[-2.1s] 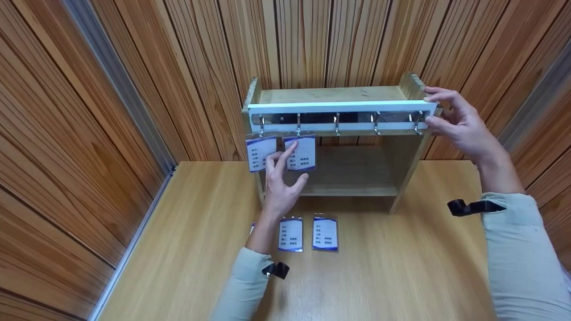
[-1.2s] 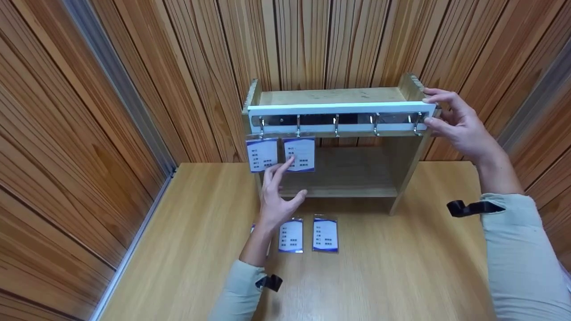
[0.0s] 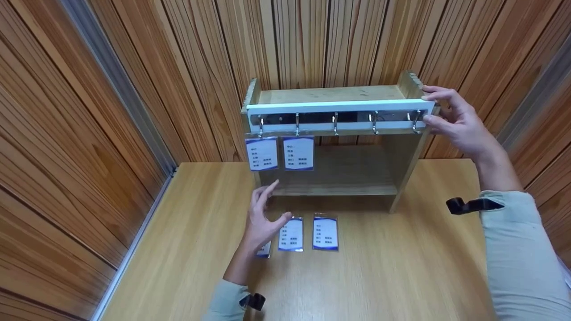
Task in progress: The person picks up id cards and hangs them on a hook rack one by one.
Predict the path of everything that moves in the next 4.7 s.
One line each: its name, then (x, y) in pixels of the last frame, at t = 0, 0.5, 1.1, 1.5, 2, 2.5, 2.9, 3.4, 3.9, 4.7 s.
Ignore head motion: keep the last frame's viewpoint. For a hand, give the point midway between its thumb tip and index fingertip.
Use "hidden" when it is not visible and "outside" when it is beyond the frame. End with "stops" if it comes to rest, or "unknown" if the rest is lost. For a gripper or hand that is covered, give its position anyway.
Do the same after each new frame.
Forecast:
white and blue ID card in clear sleeve: (263, 248) (263, 248) (263, 248) (263, 248) (262, 240) (262, 240) (262, 240) (260, 236) stops
left hand: (289, 196) (278, 206) (277, 220) (276, 223) (275, 225) (273, 227) (274, 231) (270, 230) stops

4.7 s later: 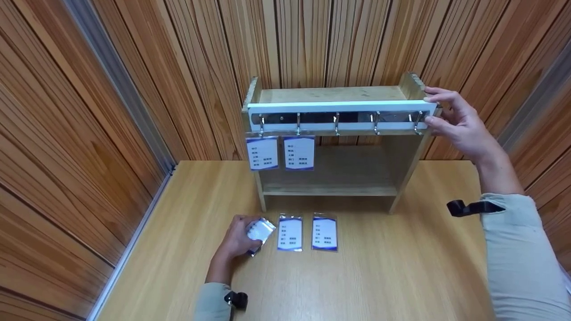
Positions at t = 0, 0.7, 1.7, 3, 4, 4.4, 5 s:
white and blue ID card in clear sleeve: (260, 234) (260, 233) (265, 231) (292, 225) (307, 213) (312, 207) (319, 199)
left hand: (266, 229) (267, 228) (273, 223) (298, 216) (309, 208) (312, 204) (320, 196)

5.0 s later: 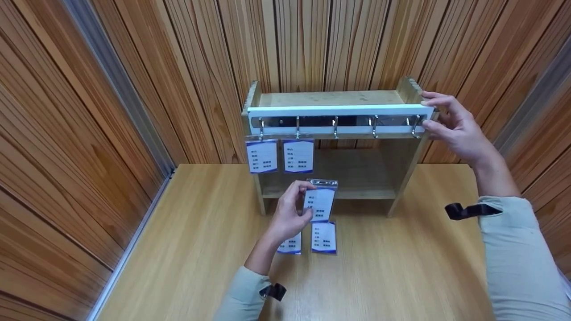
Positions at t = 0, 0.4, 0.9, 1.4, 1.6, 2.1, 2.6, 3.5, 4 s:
white and blue ID card in clear sleeve: (319, 202) (323, 199) (331, 189) (335, 179) (336, 174) (335, 165) stops
left hand: (319, 199) (323, 193) (330, 184) (334, 174) (334, 169) (335, 159) (337, 157) stops

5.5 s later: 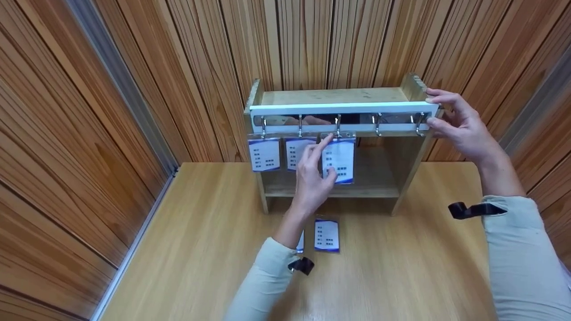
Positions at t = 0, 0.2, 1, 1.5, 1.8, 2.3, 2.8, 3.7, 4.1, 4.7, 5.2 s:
left hand: (338, 151) (338, 151) (333, 165) (332, 171) (331, 175) (327, 186) (319, 198) (305, 210) (299, 212) (300, 218) (304, 223)

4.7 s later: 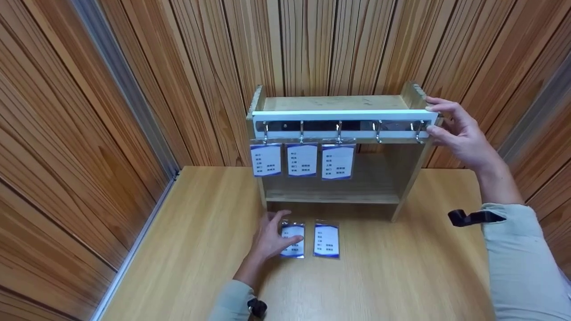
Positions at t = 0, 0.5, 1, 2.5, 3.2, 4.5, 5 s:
white and blue ID card in clear sleeve: (293, 241) (293, 241) (293, 239) (288, 233) (290, 231) (293, 229) (299, 228)
left hand: (300, 223) (304, 228) (305, 233) (296, 236) (296, 235) (296, 231) (302, 229)

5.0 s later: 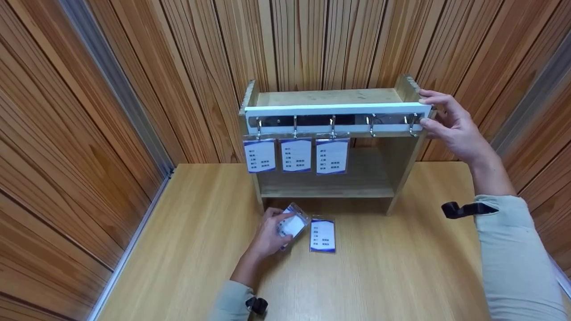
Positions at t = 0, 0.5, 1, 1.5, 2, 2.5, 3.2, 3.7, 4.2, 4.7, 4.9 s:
white and blue ID card in clear sleeve: (293, 224) (300, 221) (309, 216) (318, 210) (325, 204) (333, 202) (348, 195) (353, 184) (363, 172) (367, 163) (369, 160)
left hand: (298, 224) (306, 221) (315, 216) (324, 208) (332, 200) (340, 197) (354, 189) (358, 178) (368, 166) (372, 156) (373, 152)

